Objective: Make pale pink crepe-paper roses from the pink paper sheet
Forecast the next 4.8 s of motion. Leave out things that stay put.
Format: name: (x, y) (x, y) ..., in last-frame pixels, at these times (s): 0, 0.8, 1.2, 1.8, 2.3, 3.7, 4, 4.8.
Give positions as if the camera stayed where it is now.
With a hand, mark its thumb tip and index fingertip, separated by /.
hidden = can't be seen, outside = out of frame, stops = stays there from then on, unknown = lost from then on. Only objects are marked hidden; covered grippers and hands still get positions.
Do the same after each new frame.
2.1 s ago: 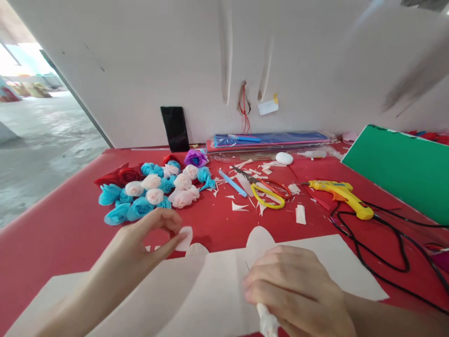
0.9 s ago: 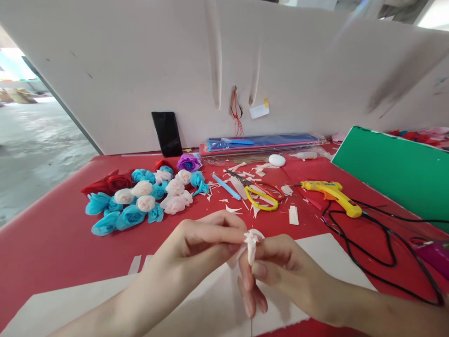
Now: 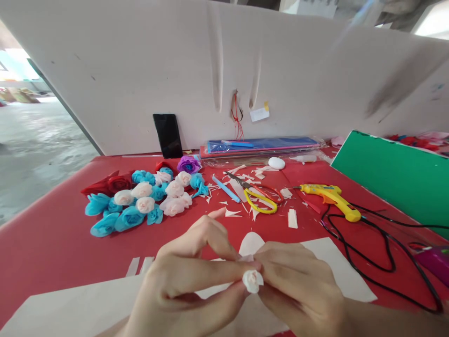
pale pink paper rosebud on wire stem: (253, 280) (257, 272) (256, 263) (252, 256) (242, 243) (243, 240) (243, 246) (250, 243)
pale pink crepe-paper petal: (247, 259) (241, 245) (246, 248) (250, 242) (243, 233) (251, 244) (251, 247) (250, 238)
left hand: (246, 271)/(277, 271) (243, 243)/(249, 241) (246, 250)/(271, 277) (249, 253)/(273, 285) (249, 246)/(258, 279) (258, 245)/(262, 255) (256, 250)/(261, 279) (254, 251)/(271, 284)
right hand: (250, 276)/(238, 292) (250, 269)/(235, 272) (252, 262)/(245, 285) (248, 256)/(254, 297) (239, 255)/(239, 263) (235, 261)/(230, 285) (231, 273)/(225, 280) (234, 261)/(228, 275)

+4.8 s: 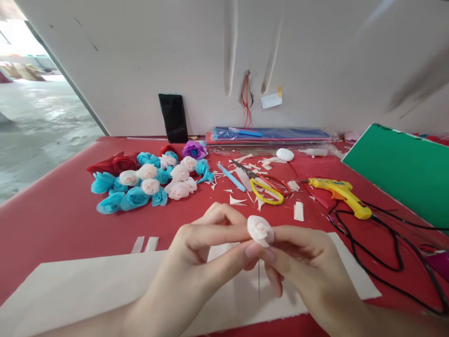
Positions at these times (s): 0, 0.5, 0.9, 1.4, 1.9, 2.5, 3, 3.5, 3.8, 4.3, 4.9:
pale pink paper rosebud on wire stem: (260, 231) (268, 244) (269, 250) (267, 256) (265, 245) (264, 248) (260, 248) (253, 249) (246, 247) (244, 250) (239, 262)
pale pink crepe-paper petal: (260, 226) (270, 236) (272, 241) (272, 249) (269, 243) (269, 247) (268, 249) (265, 252) (258, 248) (258, 248) (249, 256)
left hand: (264, 240)/(283, 275) (273, 246)/(276, 248) (270, 247)/(283, 261) (262, 249)/(280, 274) (272, 257)/(290, 267) (268, 249)/(295, 269) (275, 249)/(291, 270) (275, 266)/(275, 272) (278, 268)/(264, 268) (260, 252)/(256, 263) (247, 259)/(249, 269)
right hand: (243, 247)/(236, 261) (247, 251)/(256, 269) (253, 255)/(262, 280) (251, 264)/(255, 276) (242, 276)/(259, 283) (243, 280)/(259, 282) (242, 272)/(255, 287) (244, 266)/(254, 284) (245, 259)/(252, 279) (261, 254)/(272, 278) (268, 246)/(267, 271)

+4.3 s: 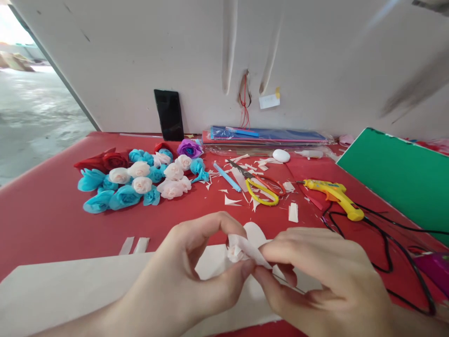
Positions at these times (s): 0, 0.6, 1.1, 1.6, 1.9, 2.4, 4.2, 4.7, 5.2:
pale pink paper rosebud on wire stem: (236, 253) (231, 265) (228, 277) (233, 273) (232, 267) (233, 261) (255, 263) (250, 270) (252, 266)
pale pink crepe-paper petal: (250, 251) (241, 259) (238, 273) (255, 278) (246, 268) (244, 263) (260, 274) (256, 281) (255, 279)
left hand: (252, 255)/(248, 267) (240, 262)/(241, 272) (223, 278)/(235, 287) (234, 272)/(247, 287) (233, 261)/(238, 274) (231, 259)/(244, 269) (221, 244)/(243, 290) unknown
right hand: (253, 257)/(264, 282) (261, 249)/(260, 275) (290, 267)/(259, 288) (281, 257)/(269, 292) (285, 257)/(259, 279) (300, 264)/(254, 268) (229, 280)/(220, 288) (231, 274)/(213, 311) (247, 275)/(220, 311)

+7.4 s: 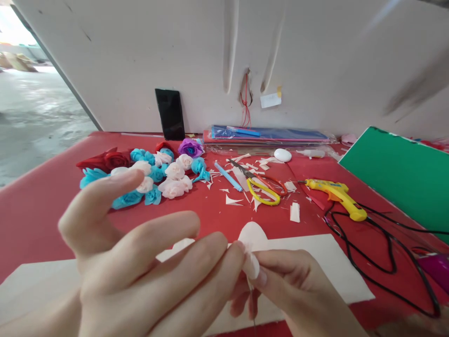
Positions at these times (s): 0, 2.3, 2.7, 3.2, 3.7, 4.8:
pale pink paper rosebud on wire stem: (249, 264) (239, 280) (242, 273) (242, 279) (255, 246) (242, 251)
pale pink crepe-paper petal: (252, 269) (243, 282) (245, 275) (252, 267) (261, 255) (242, 261)
right hand: (236, 259)/(224, 314) (239, 274)/(232, 302) (236, 268)/(236, 296) (230, 275)/(238, 303) (239, 250)/(239, 280) (232, 259)/(220, 275)

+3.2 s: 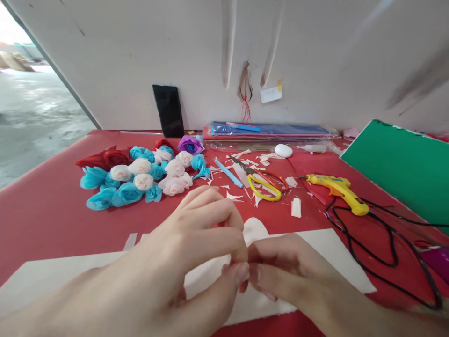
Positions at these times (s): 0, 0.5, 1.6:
pale pink paper rosebud on wire stem: (244, 273) (256, 241) (243, 247)
pale pink crepe-paper petal: (253, 261) (262, 250) (243, 256)
left hand: (232, 257)/(231, 286) (253, 250)/(257, 227) (269, 275)/(288, 233)
right hand: (232, 270)/(240, 298) (240, 245)/(240, 274) (233, 254)/(222, 270)

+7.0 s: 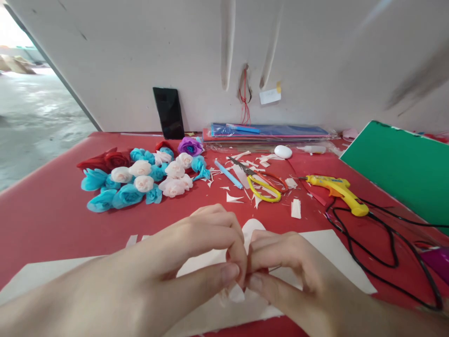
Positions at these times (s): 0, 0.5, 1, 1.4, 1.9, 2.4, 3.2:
pale pink paper rosebud on wire stem: (232, 291) (230, 288) (243, 249) (251, 236) (245, 252) (245, 270) (241, 276)
pale pink crepe-paper petal: (237, 294) (236, 287) (249, 252) (255, 245) (246, 262) (244, 283) (241, 289)
right hand: (243, 277)/(233, 284) (242, 280)/(229, 304) (239, 255)/(233, 296) (245, 247)/(247, 254) (232, 261)/(224, 286) (229, 277)/(212, 287) (257, 265)/(242, 296)

